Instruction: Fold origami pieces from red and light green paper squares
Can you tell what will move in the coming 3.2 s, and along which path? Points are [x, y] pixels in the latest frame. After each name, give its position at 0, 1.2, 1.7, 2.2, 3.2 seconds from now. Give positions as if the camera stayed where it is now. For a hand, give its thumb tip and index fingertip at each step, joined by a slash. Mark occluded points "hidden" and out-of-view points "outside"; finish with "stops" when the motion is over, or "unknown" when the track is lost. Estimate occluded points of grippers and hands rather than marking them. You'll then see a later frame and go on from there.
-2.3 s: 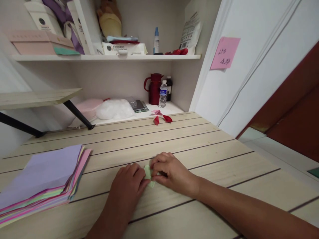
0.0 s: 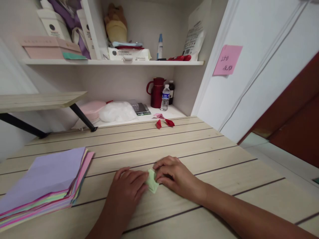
left hand: [145, 183]/[150, 178] [148, 184]/[151, 181] [144, 180]/[146, 180] [143, 174]/[143, 178] [141, 177]/[144, 171]
right hand: [158, 181]/[156, 182] [156, 178]/[154, 178] [158, 174]/[157, 176] [156, 170]/[157, 173] [154, 170]/[157, 172]

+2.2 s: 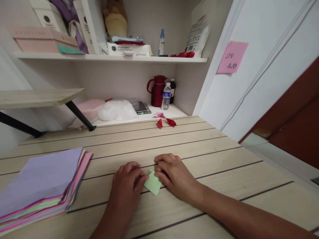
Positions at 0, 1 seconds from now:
left hand: [143, 177]/[144, 180] [141, 179]/[145, 174]

